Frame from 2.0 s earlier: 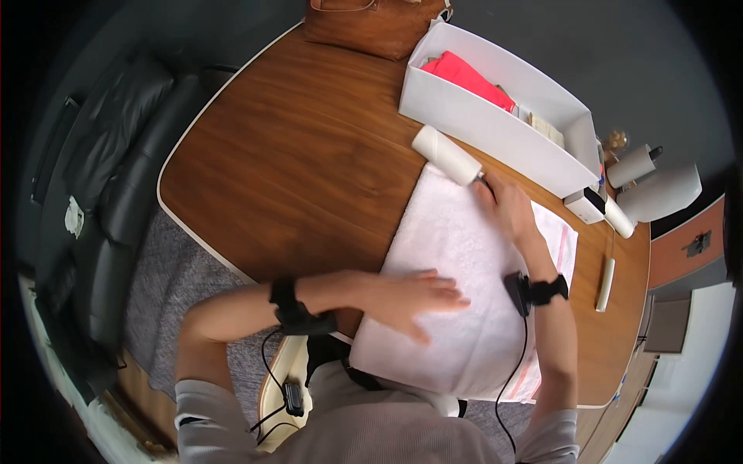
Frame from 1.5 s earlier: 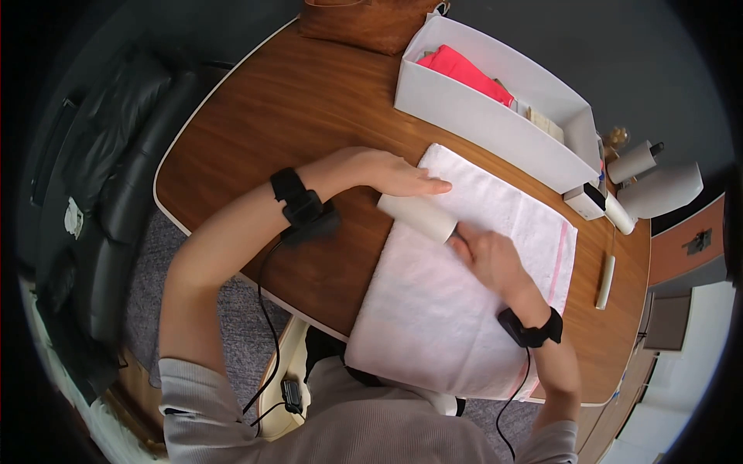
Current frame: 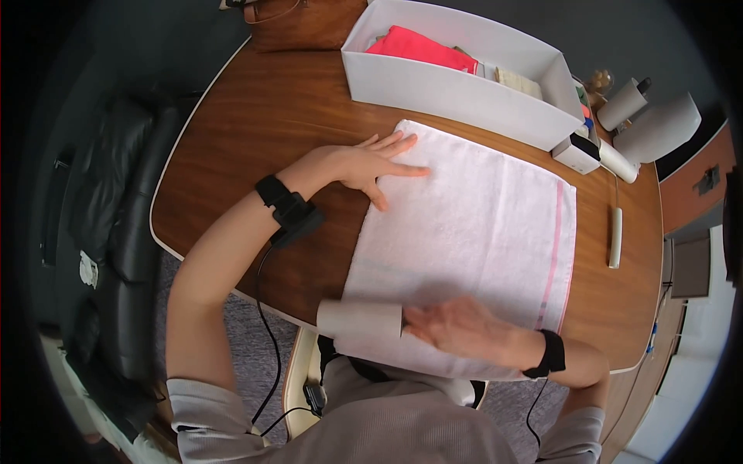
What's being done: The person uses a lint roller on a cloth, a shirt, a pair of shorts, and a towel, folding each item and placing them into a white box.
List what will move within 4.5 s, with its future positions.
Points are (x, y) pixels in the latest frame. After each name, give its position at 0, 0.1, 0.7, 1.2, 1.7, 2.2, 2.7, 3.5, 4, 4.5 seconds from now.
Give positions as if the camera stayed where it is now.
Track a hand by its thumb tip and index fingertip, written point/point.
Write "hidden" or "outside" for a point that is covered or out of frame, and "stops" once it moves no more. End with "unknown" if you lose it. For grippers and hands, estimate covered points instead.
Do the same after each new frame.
white lint roller with gray handle: (369, 320) (368, 345) (427, 229) (468, 234) (467, 273) (533, 231) (476, 362) (505, 328) (494, 290) (539, 291)
right hand: (413, 330)/(418, 319) (410, 353)/(413, 340) (460, 251)/(467, 243) (507, 256)/(503, 249) (500, 292)/(497, 282) (556, 261)/(557, 256) (510, 366)/(514, 357) (531, 343)/(529, 329) (522, 312)/(522, 298) (561, 314)/(559, 309)

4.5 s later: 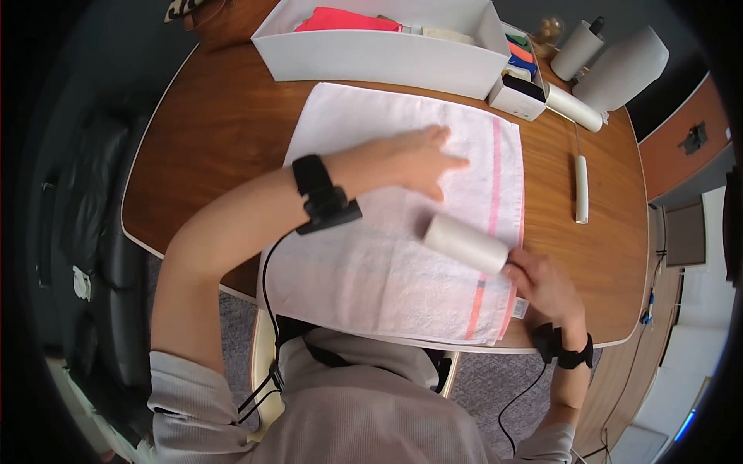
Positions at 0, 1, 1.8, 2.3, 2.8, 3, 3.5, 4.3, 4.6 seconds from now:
white lint roller with gray handle: (474, 247) (568, 159) (569, 151) stops
pale pink striped towel: (398, 211) (398, 211) (386, 211) (384, 195) (449, 212) (454, 213) (453, 210) (396, 173) (390, 162)
left hand: (431, 196)/(465, 164) (390, 199)/(411, 157) (325, 124)/(321, 79) (282, 114)/(293, 99) (489, 78)/(479, 88) (513, 108)/(494, 117) (469, 153)/(473, 106) (332, 155)/(366, 139) (373, 217)/(376, 154)
right hand: (503, 273)/(503, 269) (571, 197)/(574, 199) (362, 220)/(362, 202) (263, 305)/(257, 299) (477, 321)/(469, 312) (509, 305)/(507, 301) (508, 281)/(514, 251) (476, 180)/(495, 175) (564, 179)/(581, 180)

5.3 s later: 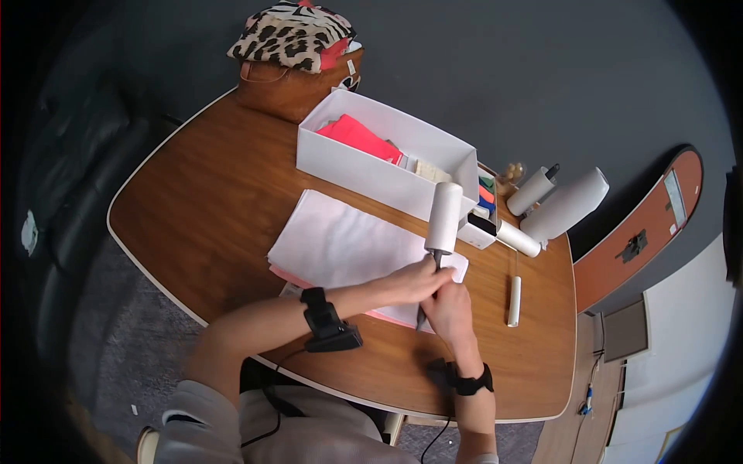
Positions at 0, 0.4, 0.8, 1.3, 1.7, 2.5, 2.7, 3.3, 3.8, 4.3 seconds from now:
white lint roller with gray handle: (442, 226) (368, 246) (300, 221) (368, 242) (292, 195) (323, 240) (309, 270) (392, 260) (330, 202) (328, 235)
left hand: (453, 270)/(444, 269) (353, 268)/(344, 270) (293, 243)/(277, 244) (357, 261)/(343, 260) (286, 217)/(271, 218) (312, 274)/(294, 269) (298, 297)/(282, 296) (384, 281)/(371, 279) (327, 229)/(308, 229) (321, 258)/(303, 257)
right hand: (421, 287)/(436, 284) (399, 304)/(423, 266) unknown

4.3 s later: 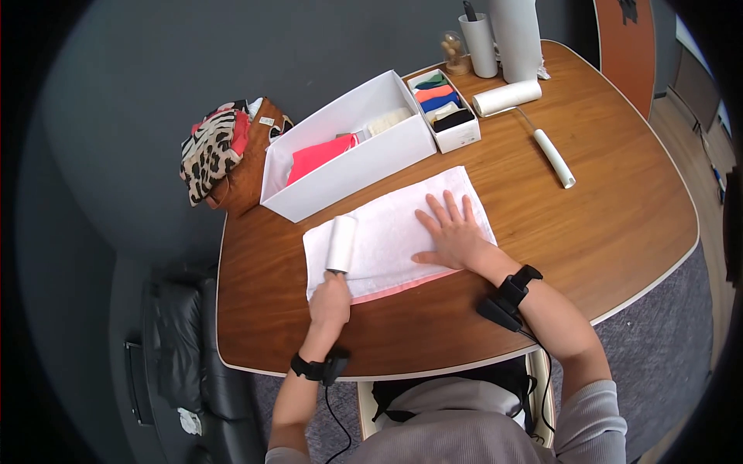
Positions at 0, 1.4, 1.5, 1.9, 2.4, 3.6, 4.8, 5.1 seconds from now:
white lint roller with gray handle: (340, 251) (404, 210) (399, 213) (379, 229) (392, 226) (464, 179) (471, 153) (405, 165)
left hand: (340, 275)/(332, 283) (412, 243)/(404, 242) (404, 246)/(396, 244) (391, 269)/(388, 267) (398, 273)/(402, 265) unknown

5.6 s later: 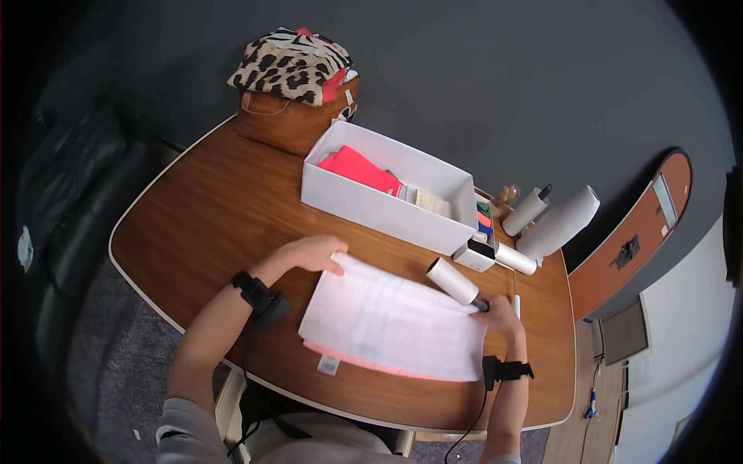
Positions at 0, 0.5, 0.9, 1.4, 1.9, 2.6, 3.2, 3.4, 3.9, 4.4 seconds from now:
white lint roller with gray handle: (457, 285) (482, 302) (426, 301) (395, 262) (400, 288) (370, 263) (304, 258) (328, 261) (324, 309) (310, 265)
pale pink striped towel: (397, 322) (402, 290) (403, 304) stops
left hand: (340, 274)/(336, 259) (320, 306)/(320, 289) (343, 337)/(361, 298) (391, 289)/(386, 301) (391, 311)/(371, 318) (360, 294)/(340, 298) (300, 285)/(280, 288) (322, 298)/(300, 302) (314, 337)/(293, 336) (308, 310)/(289, 312)
right hand: (473, 317)/(473, 298) (486, 333)/(490, 320) (442, 336)/(442, 334) (380, 307)/(387, 307) (412, 333)/(428, 296) unknown

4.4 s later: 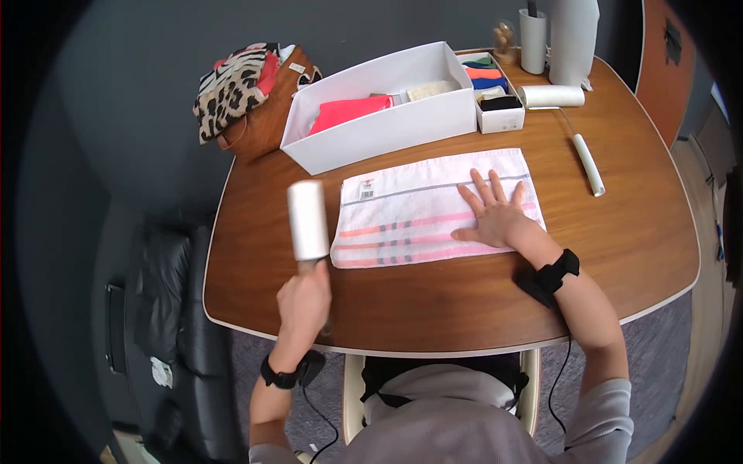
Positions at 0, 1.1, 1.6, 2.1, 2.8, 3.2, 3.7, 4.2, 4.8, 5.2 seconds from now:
white lint roller with gray handle: (309, 229) (456, 186) (439, 186) (536, 150) (494, 204) (575, 173) (479, 235) (574, 188) (500, 169) (556, 159)
left hand: (326, 268)/(317, 278) (391, 265)/(386, 213) (398, 275)/(409, 224) (399, 277)/(417, 232) (383, 280)/(409, 229) stops

